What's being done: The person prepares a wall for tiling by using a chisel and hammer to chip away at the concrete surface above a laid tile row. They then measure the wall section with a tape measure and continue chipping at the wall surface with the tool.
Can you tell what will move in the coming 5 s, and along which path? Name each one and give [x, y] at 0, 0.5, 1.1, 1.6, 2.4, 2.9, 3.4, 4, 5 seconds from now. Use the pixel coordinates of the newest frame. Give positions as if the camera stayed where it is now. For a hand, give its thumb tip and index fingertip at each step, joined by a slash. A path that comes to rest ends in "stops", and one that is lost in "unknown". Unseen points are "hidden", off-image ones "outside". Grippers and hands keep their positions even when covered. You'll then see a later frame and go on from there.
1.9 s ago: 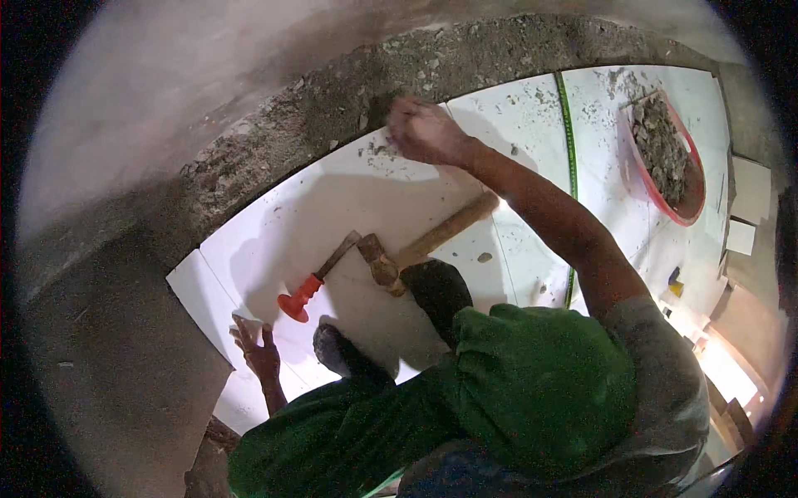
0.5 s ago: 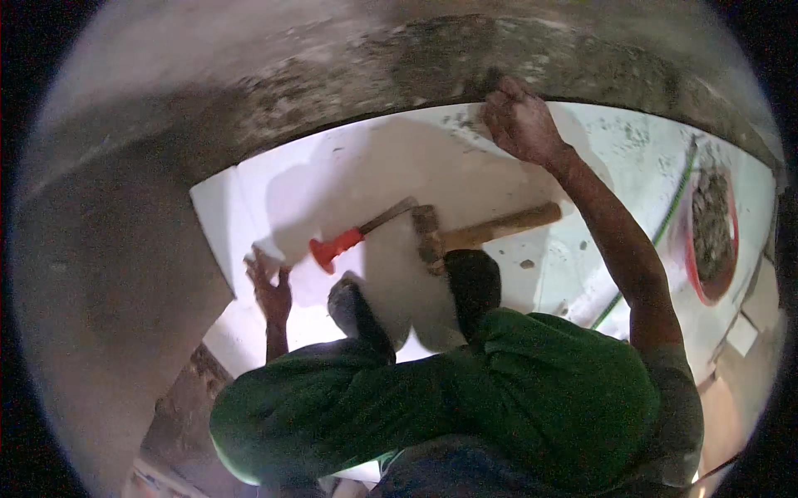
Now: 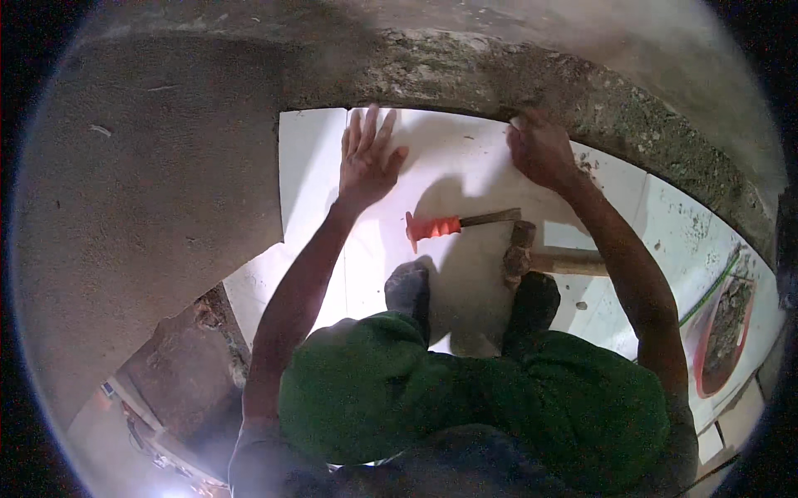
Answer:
chisel with orange guard handle: [449, 225] [449, 225] [450, 229] [426, 234] [335, 122] [324, 84] [313, 98] [330, 93] [284, 112]
wooden-handled hammer: [549, 259] [549, 259] [541, 261] [543, 257] [540, 264] [594, 244] [484, 156] [325, 75] [326, 73]
left hand: [403, 150]/[394, 115] [377, 101]/[380, 101] [438, 245]/[437, 227] [410, 237]/[430, 223] [357, 112]/[371, 83] [346, 66]/[384, 20] [326, 79]/[352, 31] [355, 79]/[365, 58] [289, 93]/[329, 51]
right hand: [517, 129]/[521, 124] [537, 166]/[535, 151] [549, 273]/[553, 249] [545, 266]/[549, 241] [540, 274]/[545, 260] [589, 264]/[592, 248] [458, 141]/[480, 136] [306, 57]/[345, 47] [312, 63]/[335, 57]

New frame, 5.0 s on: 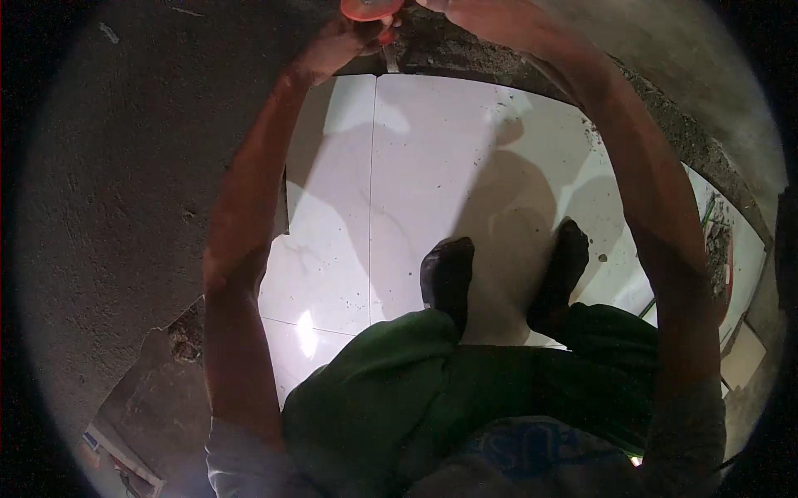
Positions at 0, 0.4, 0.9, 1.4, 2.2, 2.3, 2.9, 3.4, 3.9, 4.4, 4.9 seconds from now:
chisel with orange guard handle: [384, 30] [382, 32] [381, 32] [384, 43] [396, 30] [397, 31] [390, 37] [432, 30] [422, 36] [424, 36] [442, 33]
wooden-handled hammer: [436, 5] [535, 54] [532, 46] [372, 10] [536, 62] [542, 62] outside [566, 64] [565, 58] [572, 54] [577, 50]
left hand: [369, 25]/[400, 1] [370, 22]/outside [362, 24]/outside [384, 49]/[385, 28] [399, 22]/[409, 11] [398, 25]/[408, 11] [385, 38]/[391, 18] [432, 26]/[446, 3] [421, 30]/outside [424, 37]/[431, 21] [448, 24]/[457, 2]
right hand: outside outside outside [366, 3]/outside outside outside outside outside/[480, 1] outside outside/[462, 13] outside

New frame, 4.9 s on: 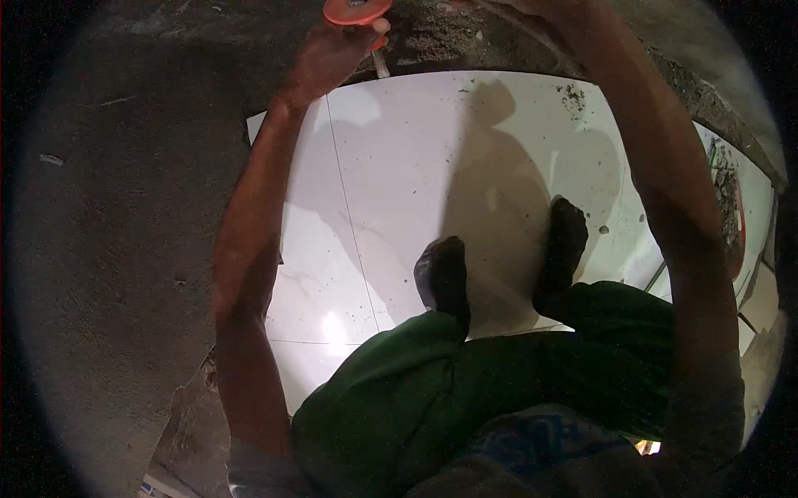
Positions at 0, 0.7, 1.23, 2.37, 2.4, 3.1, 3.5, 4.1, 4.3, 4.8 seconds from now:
chisel with orange guard handle: [373, 37] [369, 39] [257, 75] [563, 42] [556, 42] [468, 39] [401, 129] [432, 163] [419, 162] [475, 60]
wooden-handled hammer: [524, 21] [522, 55] [575, 21] [672, 141] [672, 142] [623, 166] [579, 152] [560, 158] [567, 161] [598, 158]
left hand: [375, 26]/outside [350, 45]/[359, 3] [275, 75]/[269, 56] [582, 59]/[584, 42] [575, 60]/[577, 42] [504, 54]/[490, 36] [407, 143]/[402, 114] [390, 197]/[425, 152] [428, 170]/[422, 163] [488, 66]/[486, 71]
right hand: outside outside/[407, 4] [559, 31]/[553, 11] [666, 134]/[661, 148] [666, 135]/[661, 148] [620, 170]/[624, 169] [576, 167]/[582, 157] [554, 175]/[565, 169] [563, 179]/[570, 169] [613, 179]/[606, 161]

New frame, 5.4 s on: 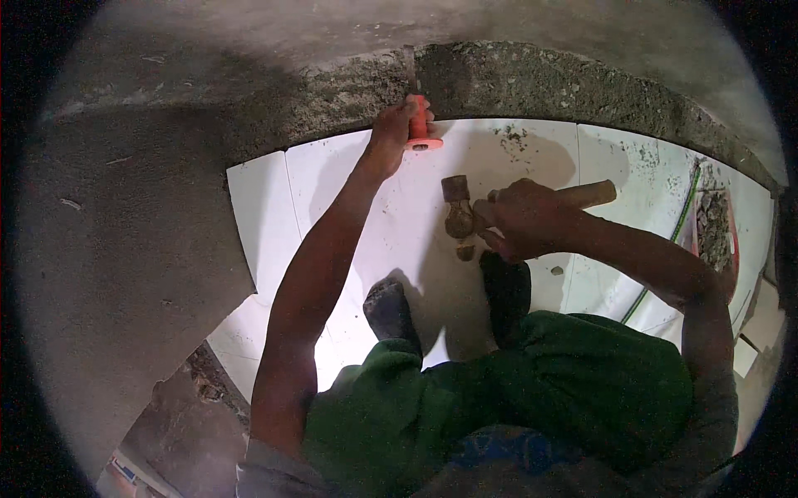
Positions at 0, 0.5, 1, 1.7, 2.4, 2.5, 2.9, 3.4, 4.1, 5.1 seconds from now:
chisel with orange guard handle: [418, 107] [418, 103] [414, 101] [412, 98] [389, 115] [390, 116] [395, 92] [396, 109] [415, 115] [416, 96]
wooden-handled hammer: [493, 214] [463, 193] [467, 240] [468, 241] [463, 218] [456, 230] [452, 175] [464, 208] [463, 231] [460, 197]
left hand: [414, 98]/[426, 107] [416, 101]/[430, 105] [414, 99]/[425, 101] [433, 100]/[438, 97] [407, 103]/[419, 103] [417, 118]/[421, 103] [414, 88]/[425, 95] [412, 96]/[425, 96] [422, 100]/[439, 107] [412, 90]/[429, 97]
right hand: [498, 238]/[495, 220] [472, 217]/[465, 208] [481, 246]/[475, 231] [493, 252]/[477, 238] [479, 235]/[479, 221] [475, 249]/[473, 235] [470, 196]/[474, 180] [486, 222]/[479, 211] [480, 246]/[483, 231] [487, 213]/[475, 196]

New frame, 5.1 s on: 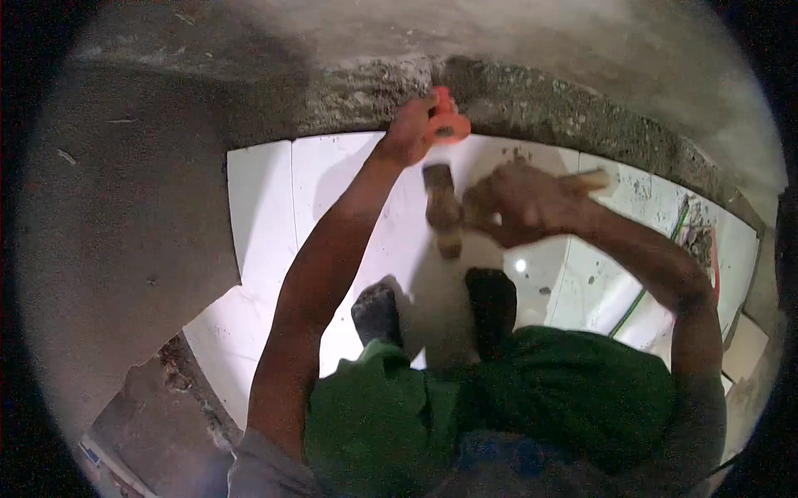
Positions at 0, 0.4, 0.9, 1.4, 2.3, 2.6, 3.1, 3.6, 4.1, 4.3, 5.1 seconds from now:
chisel with orange guard handle: [444, 103] [437, 102] [418, 94] [418, 94] [467, 241] stops
wooden-handled hammer: [474, 207] [472, 213] [452, 186] [451, 162] [567, 279] stops
green tape measure: [631, 308] [631, 308] [631, 308] [631, 308] [631, 308] [631, 300] [646, 244] [405, 194] [234, 234] [175, 351] [336, 214]
left hand: [432, 98]/[448, 108] [436, 103]/[445, 111] [409, 77]/[424, 83] [431, 117]/[428, 117] [465, 251]/[454, 242] [453, 236]/[438, 233] [445, 209]/[438, 207] [448, 235]/[459, 237] [152, 111]/[180, 97] unknown
right hand: [493, 227]/[483, 209] [484, 229]/[491, 216] [469, 210]/[462, 183] [468, 180]/[461, 160] [556, 284]/[567, 283] [627, 300]/[636, 305] [620, 291]/[617, 298] [535, 278]/[544, 280] [417, 249]/[437, 241] [346, 169]/[393, 180] [489, 237]/[493, 231]

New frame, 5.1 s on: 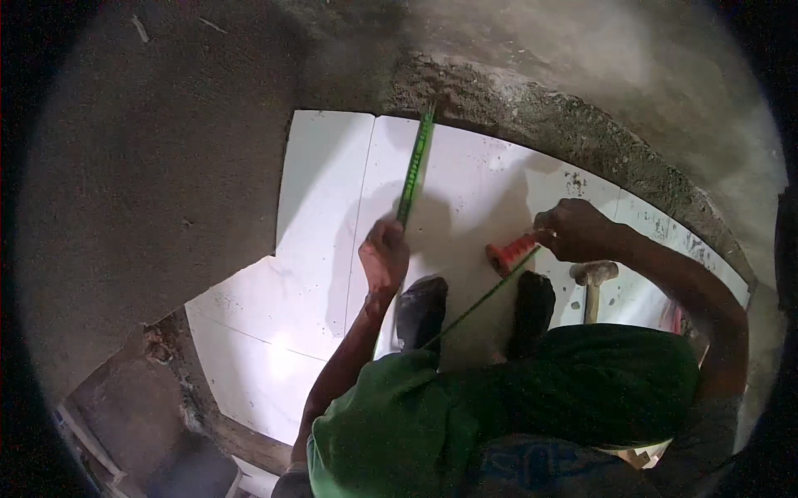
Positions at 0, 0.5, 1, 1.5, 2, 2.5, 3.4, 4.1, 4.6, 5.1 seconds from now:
green tape measure: [409, 199] [413, 141] [414, 135] [407, 141] [409, 143] [404, 150] [407, 142] [411, 135] [411, 134] [412, 143]
left hand: [400, 232]/[400, 232] [403, 170]/[401, 172] [404, 167]/[402, 170] [399, 176]/[397, 180] [400, 180]/[398, 182] [396, 189]/[393, 196] [400, 182]/[395, 189] [403, 172]/[399, 179] [399, 167]/[396, 177] [399, 182]/[393, 189]
right hand: [546, 243]/[548, 239] [538, 246]/[537, 245] [560, 181]/[554, 173] [553, 159]/[552, 138] stops

